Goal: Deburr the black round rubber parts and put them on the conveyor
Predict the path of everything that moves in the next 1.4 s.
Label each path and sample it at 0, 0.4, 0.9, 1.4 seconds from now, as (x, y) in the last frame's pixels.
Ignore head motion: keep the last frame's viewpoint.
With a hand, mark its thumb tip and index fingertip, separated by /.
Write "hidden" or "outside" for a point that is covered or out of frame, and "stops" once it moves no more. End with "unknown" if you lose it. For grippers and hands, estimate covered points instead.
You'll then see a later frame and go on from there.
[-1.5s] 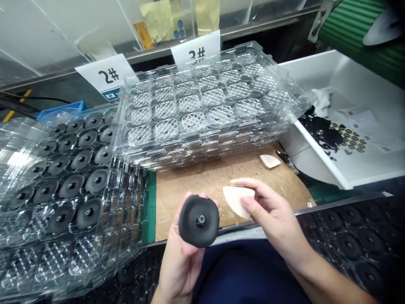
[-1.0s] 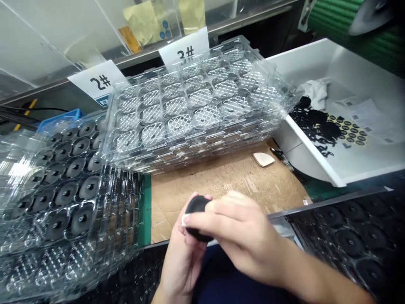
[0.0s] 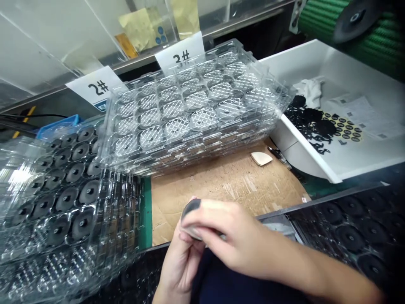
black round rubber part: (193, 217) (194, 233) (165, 247) (147, 233)
white wedge-shaped sponge: (193, 231) (191, 215) (190, 202) (183, 207)
left hand: (194, 216)/(193, 200) (185, 231)/(189, 207) (149, 260)/(169, 220) (130, 233)/(153, 218)
right hand: (200, 222)/(185, 223) (190, 224)/(176, 232) (191, 200)/(181, 199) (185, 203)/(180, 201)

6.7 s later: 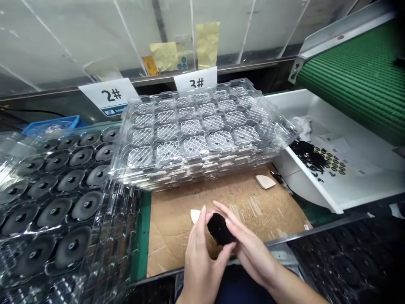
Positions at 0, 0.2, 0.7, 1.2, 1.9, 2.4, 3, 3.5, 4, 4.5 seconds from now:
black round rubber part: (221, 229) (211, 243) (204, 279) (215, 270) (168, 236) (178, 226) (195, 242) (218, 244) (217, 232) (208, 219)
white wedge-shaped sponge: (195, 216) (195, 216) (195, 216) (195, 216) (195, 219) (211, 238) (185, 254) (221, 222) (203, 210) (231, 205)
left hand: (225, 240)/(203, 209) (219, 255)/(186, 217) (218, 303)/(189, 219) (227, 296)/(202, 213) (149, 236)/(167, 216) (166, 232)/(173, 213) (197, 244)/(191, 217) (217, 246)/(212, 217) (211, 237)/(212, 213) (195, 222)/(200, 204)
right hand: (228, 219)/(218, 203) (225, 231)/(218, 215) (214, 288)/(208, 273) (228, 274)/(223, 262) (196, 224)/(190, 211) (213, 229)/(207, 228) (203, 260)/(185, 250) (238, 240)/(221, 232) (222, 211)/(207, 215) (230, 206)/(222, 198)

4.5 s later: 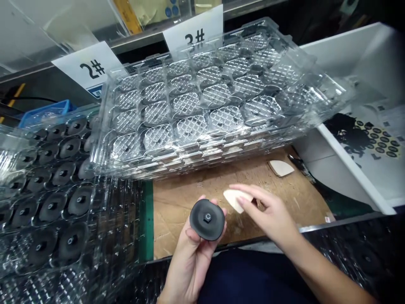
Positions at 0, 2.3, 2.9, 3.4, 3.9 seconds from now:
black round rubber part: (207, 220) (206, 301) (203, 272) (210, 290) hidden
white wedge-shaped sponge: (237, 200) hidden hidden outside outside
left hand: (190, 225)/(199, 200) outside/(193, 245) (190, 294)/(190, 237) outside/(199, 242) unknown
right hand: (235, 202)/(225, 192) outside outside outside (198, 289)/(176, 295)

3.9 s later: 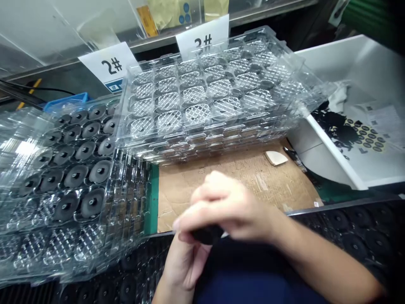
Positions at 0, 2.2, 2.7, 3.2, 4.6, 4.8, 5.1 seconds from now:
black round rubber part: hidden (226, 231) (221, 228) (217, 226) (203, 233) (197, 222) (178, 237)
white wedge-shaped sponge: (178, 225) (230, 206) hidden hidden hidden (188, 232) (206, 192)
right hand: (202, 212)/(185, 219) (235, 198)/(226, 197) (237, 223)/(220, 227) (230, 205)/(211, 209) (201, 221)/(180, 226) (197, 235)/(176, 235) (206, 188)/(201, 184)

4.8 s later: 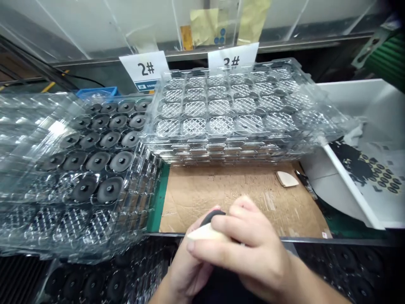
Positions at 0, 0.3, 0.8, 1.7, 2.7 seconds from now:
black round rubber part: (213, 226) (196, 237) (187, 242) (223, 261) (17, 196)
white wedge-shaped sponge: (204, 235) (214, 199) stops
left hand: (206, 244)/(218, 210) (178, 244)/(198, 210) (189, 263)/(156, 213) (236, 288)/(205, 205) (13, 195)/(8, 197)
right hand: (221, 237)/(200, 234) (217, 195)/(211, 191) (217, 210)/(209, 213) (238, 275)/(235, 273) (240, 200)/(235, 197)

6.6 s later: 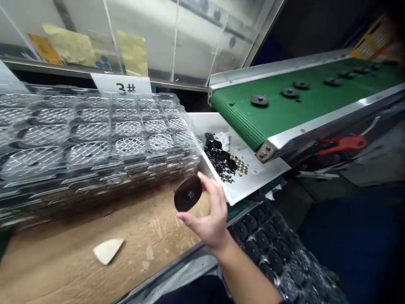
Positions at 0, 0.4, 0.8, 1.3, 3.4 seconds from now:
black round rubber part: (188, 194) (151, 256) (101, 274) outside outside
white wedge-shaped sponge: (108, 251) (108, 251) (108, 251) (92, 283) (106, 220)
right hand: (178, 217)/(201, 179) (146, 293)/(151, 239) (99, 303)/(107, 243) (93, 280)/(82, 276) (97, 229)/(81, 224)

